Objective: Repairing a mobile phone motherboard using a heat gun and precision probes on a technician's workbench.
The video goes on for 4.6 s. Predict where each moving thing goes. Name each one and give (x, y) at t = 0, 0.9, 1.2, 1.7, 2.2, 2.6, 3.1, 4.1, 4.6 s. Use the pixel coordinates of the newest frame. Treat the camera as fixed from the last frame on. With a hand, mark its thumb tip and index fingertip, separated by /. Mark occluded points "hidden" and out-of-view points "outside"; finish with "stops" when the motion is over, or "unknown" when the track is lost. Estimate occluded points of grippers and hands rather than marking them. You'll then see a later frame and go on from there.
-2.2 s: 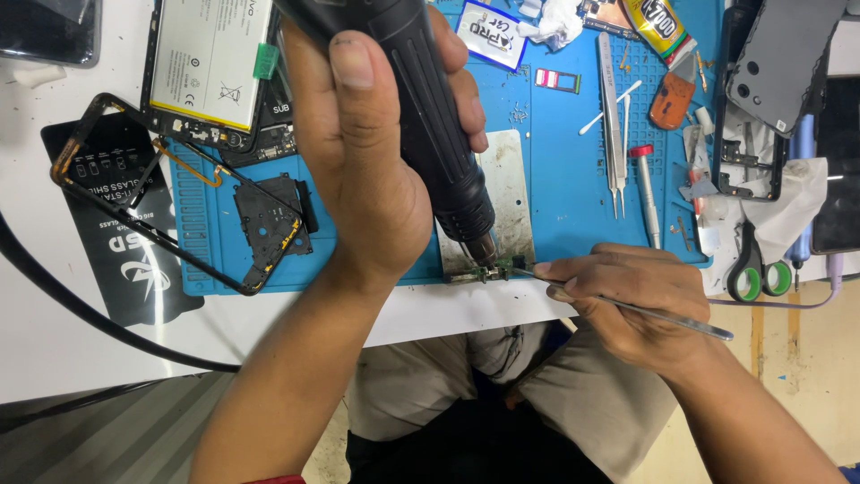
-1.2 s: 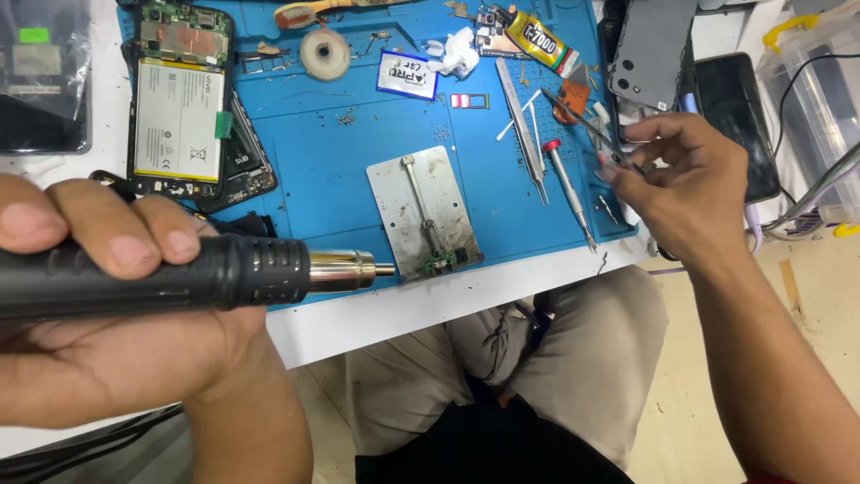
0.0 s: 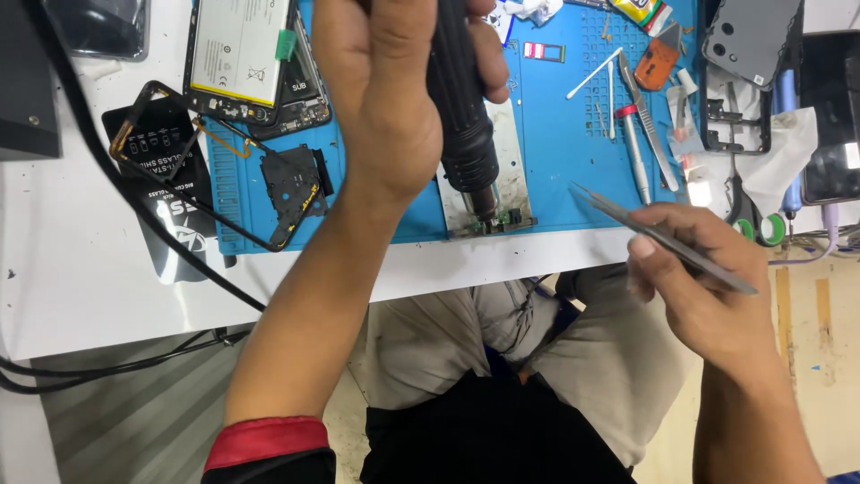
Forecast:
black hot air gun: (450, 67) (454, 59) (448, 61) (445, 55) (456, 58) (459, 57) (469, 52) (477, 52) (496, 56)
steel tweezers: (665, 241) (535, 324) (526, 324) (522, 313) (518, 313) (516, 310) stops
left hand: outside outside outside outside outside outside outside (452, 2)/outside (476, 17)/outside
right hand: (642, 240)/(637, 222) (544, 349)/(512, 334) (531, 319)/(500, 315) (527, 308)/(493, 304) (523, 307)/(493, 304) stops

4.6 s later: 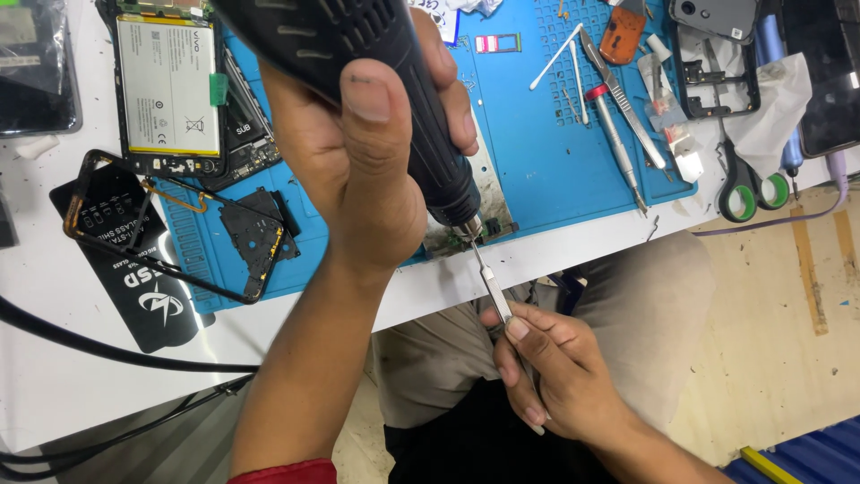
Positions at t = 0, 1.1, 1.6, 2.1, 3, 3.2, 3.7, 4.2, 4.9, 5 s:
black hot air gun: (410, 101) (400, 100) (410, 100) (404, 99) (399, 98) (396, 97) (388, 97) (385, 97) (367, 98) (377, 99)
left hand: (367, 72)/(361, 7) (349, 87)/(344, 1) (366, 89)/outside (356, 97)/outside (349, 96)/outside (347, 96)/outside (337, 95)/outside (330, 96)/outside (301, 94)/outside (313, 96)/outside

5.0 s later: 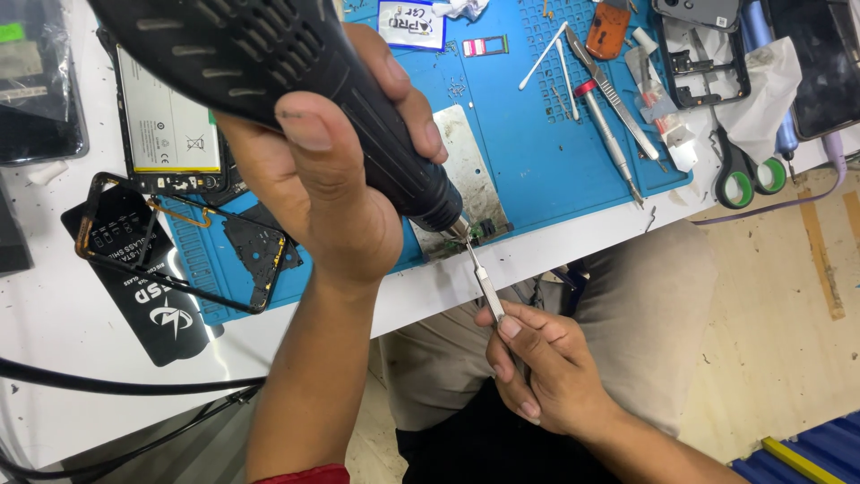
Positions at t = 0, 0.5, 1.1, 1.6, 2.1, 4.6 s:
black hot air gun: (360, 110) (356, 110) (353, 111) (368, 114) (362, 114) (388, 145)
steel tweezers: (500, 319) (503, 318) (501, 318) (500, 319) (504, 321) (559, 150)
left hand: (298, 111)/(291, 21) (297, 114)/(291, 18) (293, 115)/(287, 19) (320, 119)/(311, 22) (306, 122)/(293, 19) (305, 87)/(300, 51)
right hand: (506, 323)/(475, 320) (509, 320)/(481, 325) (506, 323)/(476, 317) (505, 325)/(476, 318) (511, 328)/(479, 325) outside

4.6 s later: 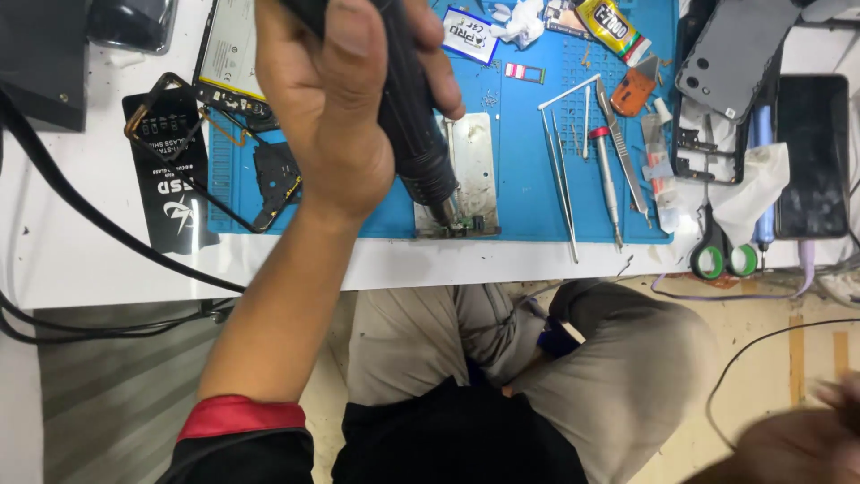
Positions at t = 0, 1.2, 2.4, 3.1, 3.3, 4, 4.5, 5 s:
left hand: (353, 13)/(360, 2) (364, 40)/(375, 31) (360, 44)/(376, 23) stops
right hand: outside (484, 320)/(498, 320) (477, 319)/(491, 320) (477, 323)/(490, 324) (476, 322)/(489, 323) stops

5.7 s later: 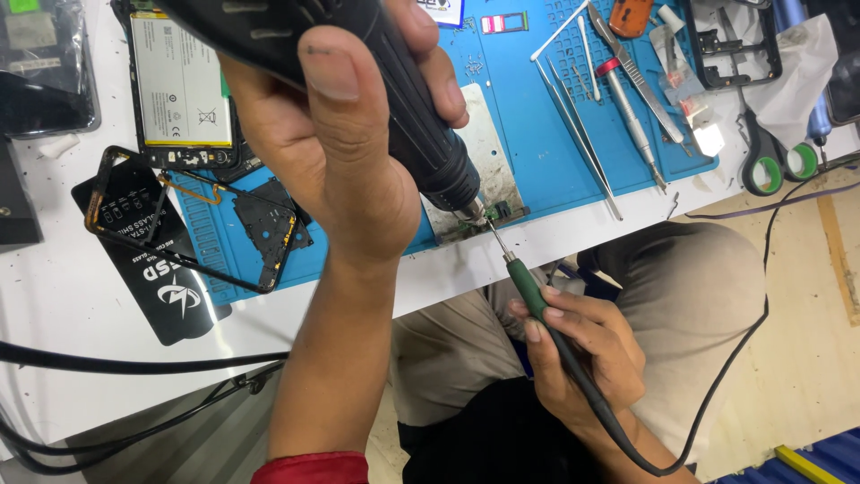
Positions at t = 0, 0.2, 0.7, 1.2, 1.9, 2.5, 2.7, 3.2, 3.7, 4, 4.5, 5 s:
left hand: (331, 50)/outside (334, 47)/(330, 3) (334, 51)/(338, 8) (333, 48)/(342, 1) (337, 51)/outside (334, 52)/outside (338, 53)/outside (345, 50)/outside (335, 56)/outside (335, 53)/outside (334, 54)/outside (341, 55)/outside

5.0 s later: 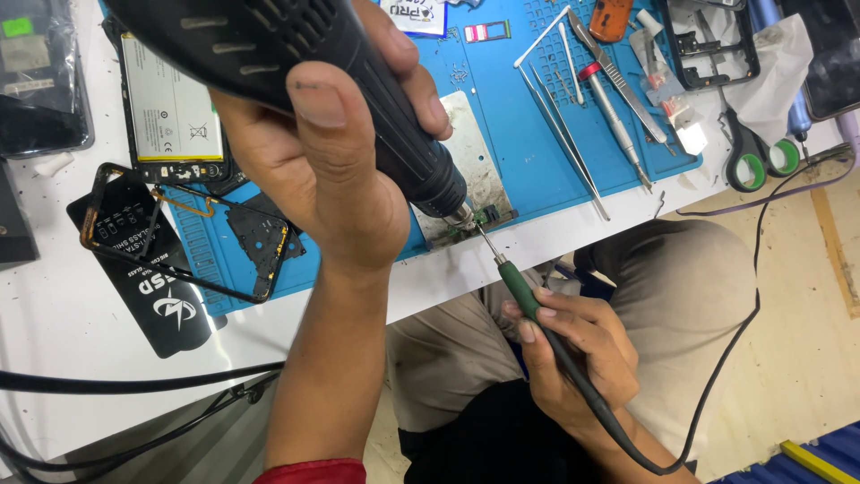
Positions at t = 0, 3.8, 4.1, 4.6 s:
black hot air gun: (372, 98) (371, 208) (311, 138) (344, 148)
steel tweezers: (566, 138) (566, 138) (543, 143) (598, 179)
left hand: (315, 79)/(307, 10) (268, 237)/(321, 106) (150, 108)/(289, 34) (234, 74)/(305, 53)
right hand: (530, 321)/(545, 316) outside (550, 194)/(563, 157) (621, 215)/(610, 226)

